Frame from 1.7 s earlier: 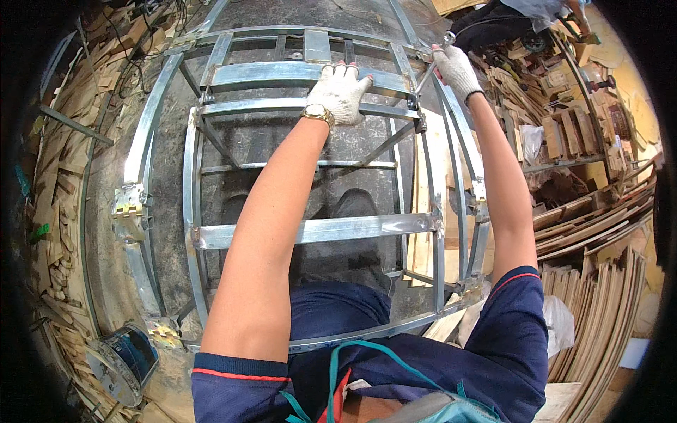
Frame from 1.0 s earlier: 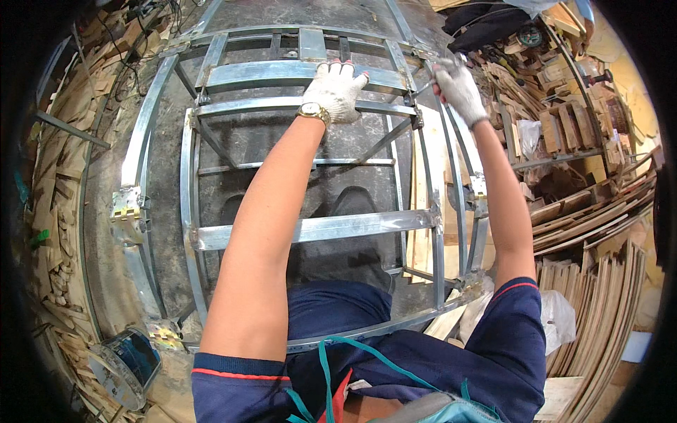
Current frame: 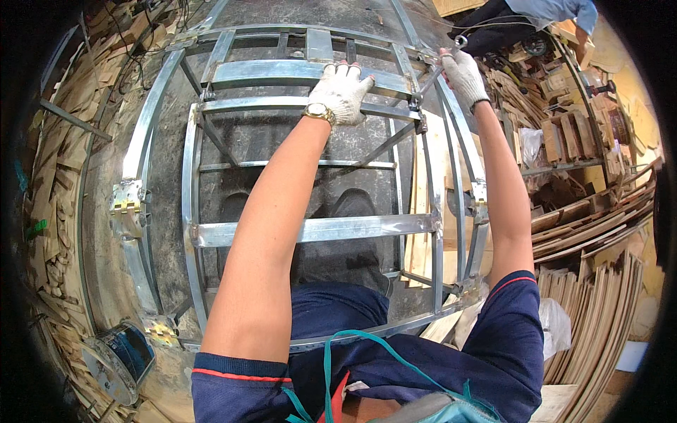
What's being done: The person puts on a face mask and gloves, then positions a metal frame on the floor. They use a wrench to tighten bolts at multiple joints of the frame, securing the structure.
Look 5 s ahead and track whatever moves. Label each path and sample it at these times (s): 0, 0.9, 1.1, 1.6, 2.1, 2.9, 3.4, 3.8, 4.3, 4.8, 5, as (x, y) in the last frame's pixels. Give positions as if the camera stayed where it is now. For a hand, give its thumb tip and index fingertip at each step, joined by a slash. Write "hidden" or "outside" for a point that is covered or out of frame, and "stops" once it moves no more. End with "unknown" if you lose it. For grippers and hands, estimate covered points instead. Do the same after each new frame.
silver combination wrench: (440, 69) (429, 68) (431, 73) (435, 118) (443, 74) (431, 73) (432, 119) (444, 81) (432, 69) (440, 114) (445, 88)
right hand: (440, 49)/(442, 66) (425, 53)/(428, 67) (429, 59)/(429, 72) (428, 108)/(431, 114) (443, 56)/(444, 73) (429, 58)/(430, 70) (429, 104)/(431, 109) (443, 69)/(439, 79) (423, 59)/(426, 72) (438, 102)/(436, 107) (451, 76)/(445, 86)

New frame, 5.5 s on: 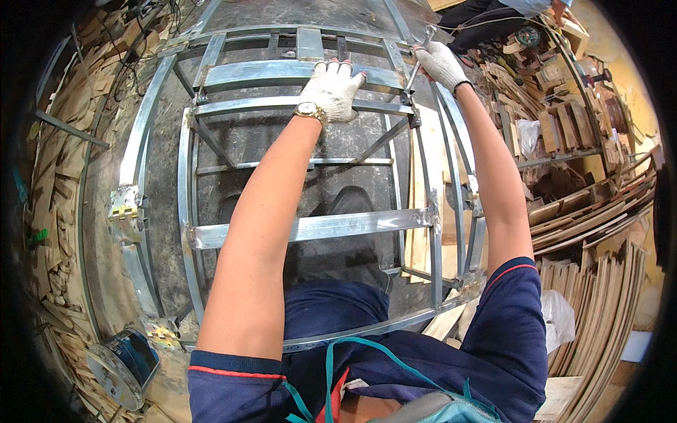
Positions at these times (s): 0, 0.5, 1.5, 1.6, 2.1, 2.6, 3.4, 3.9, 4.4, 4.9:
silver combination wrench: (419, 61) (422, 63) (423, 107) (420, 111) (399, 121) (396, 125) (415, 115) (407, 116) stops
left hand: (348, 107)/(362, 72) (347, 105)/(362, 71) (358, 119)/(373, 90) (356, 121)/(373, 92) (286, 180)/(289, 176) (254, 184)/(254, 183) (260, 190)/(254, 186) (257, 177)/(253, 171) (250, 186)/(249, 183) (253, 184)/(252, 181)
right hand: (413, 47)/(419, 62) (416, 49)/(421, 61) (439, 78)/(428, 93) (434, 81)/(424, 97) (412, 83)/(400, 97) (417, 86)/(402, 99) (437, 90)/(422, 104) (437, 88)/(422, 97) stops

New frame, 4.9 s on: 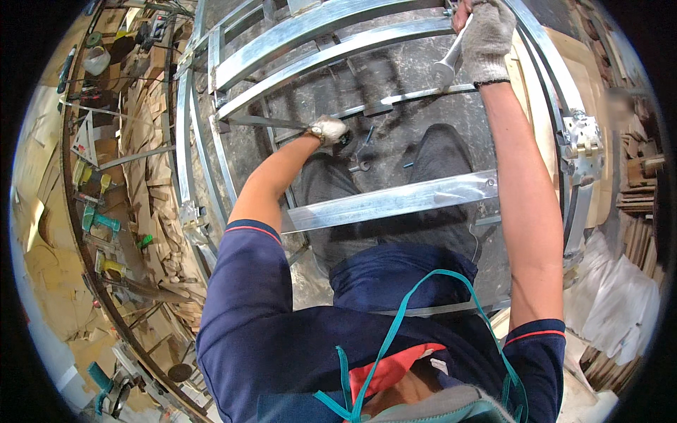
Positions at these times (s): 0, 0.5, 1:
silver combination wrench: (463, 36) (471, 27) (474, 24)
left hand: (335, 136)/(335, 133) (436, 130)/(434, 125) (438, 7)/(423, 8)

